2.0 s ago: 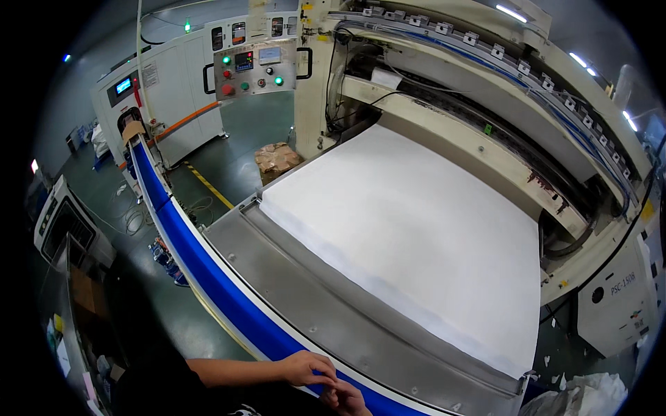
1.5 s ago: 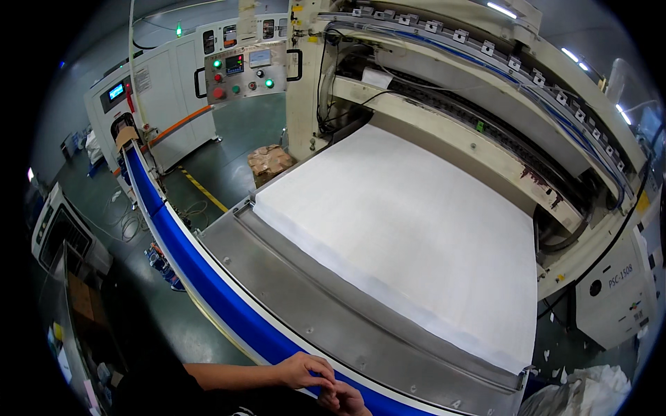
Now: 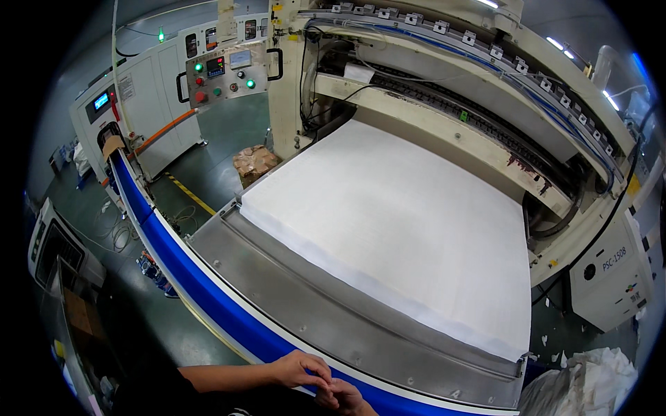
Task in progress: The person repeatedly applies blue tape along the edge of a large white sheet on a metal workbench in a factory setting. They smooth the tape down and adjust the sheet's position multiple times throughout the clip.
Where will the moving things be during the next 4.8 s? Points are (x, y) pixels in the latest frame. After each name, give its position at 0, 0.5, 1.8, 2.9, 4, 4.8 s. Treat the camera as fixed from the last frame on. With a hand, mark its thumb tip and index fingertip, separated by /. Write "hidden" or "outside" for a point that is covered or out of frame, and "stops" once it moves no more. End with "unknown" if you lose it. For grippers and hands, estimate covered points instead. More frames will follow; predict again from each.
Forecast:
left hand: (323, 386)/(328, 383) (324, 386)/(329, 382) (327, 386)/(332, 383) (327, 388)/(331, 385) (271, 290)/(271, 282) (262, 264)/(260, 249)
right hand: (330, 385)/(328, 394) (331, 384)/(328, 393) (333, 383)/(332, 394) (335, 383)/(332, 394) (289, 299)/(290, 305) (264, 204)/(269, 206)

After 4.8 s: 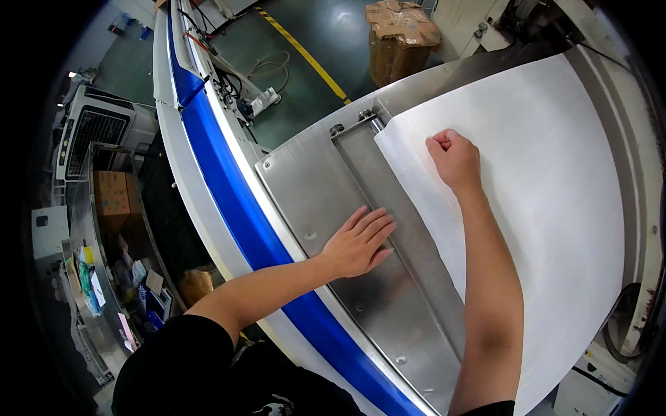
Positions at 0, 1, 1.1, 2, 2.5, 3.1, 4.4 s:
long stack of white folded tissue: hidden (447, 221) (447, 220) (452, 247) (469, 303) (477, 349) (358, 381)
left hand: (388, 251)/(393, 224) (396, 152)/(414, 133) (396, 152)/(413, 135) (391, 163)/(403, 149) (377, 139)/(389, 135) (332, 81)/(335, 80) (224, 211)/(222, 203)
right hand: (431, 141)/(437, 145) (435, 141)/(440, 145) (436, 142)/(442, 145) (432, 171)/(436, 168) (507, 374)/(497, 380) outside/(505, 414) outside

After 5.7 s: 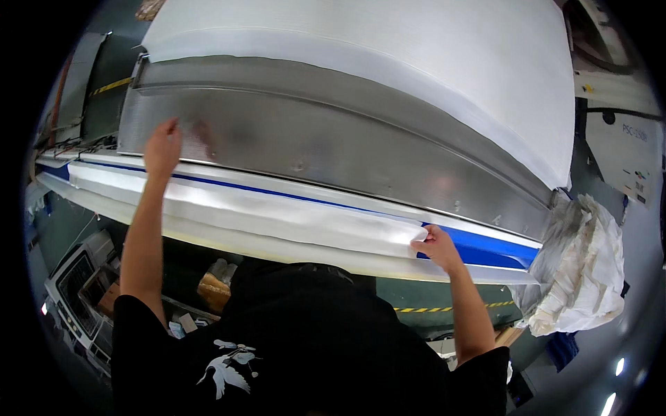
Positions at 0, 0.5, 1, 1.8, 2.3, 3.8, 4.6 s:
long stack of white folded tissue: (255, 213) (180, 197) (169, 199) (168, 201) (166, 200) (72, 185) (72, 185)
left hand: (174, 129)/(174, 119) (306, 236)/(311, 217) (287, 234)/(291, 218) (284, 234)/(287, 222) (296, 243)/(304, 237) (201, 110)/(195, 95) (201, 94)/(193, 79)
right hand: (414, 244)/(419, 235) (323, 241)/(333, 230) (309, 239)/(320, 228) (308, 243)/(317, 225) (277, 171)/(253, 199) (260, 97)/(267, 97) (179, 26)/(186, 23)

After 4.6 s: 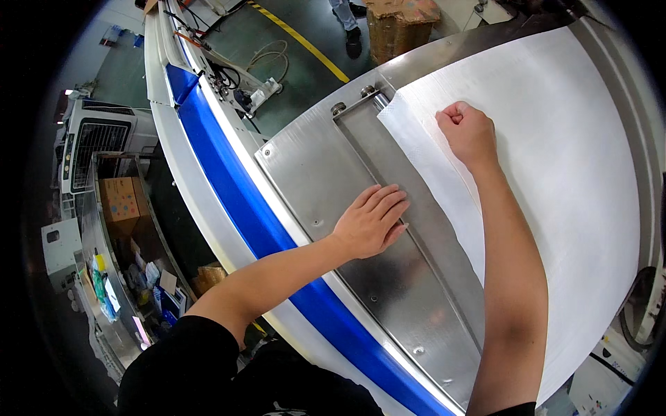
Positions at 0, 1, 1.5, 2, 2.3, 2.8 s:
long stack of white folded tissue: hidden (468, 198) (466, 197) (465, 241) (485, 292) (495, 338)
left hand: (402, 225)/(408, 202) (406, 129)/(416, 108) (406, 131)/(415, 117) (370, 129)/(398, 110) (376, 119)/(384, 114) (340, 74)/(340, 74)
right hand: (442, 116)/(447, 119) (449, 115)/(454, 118) (448, 115)/(453, 119) (495, 269)/(493, 269) (527, 367)/(516, 370) (519, 409)/(521, 407)

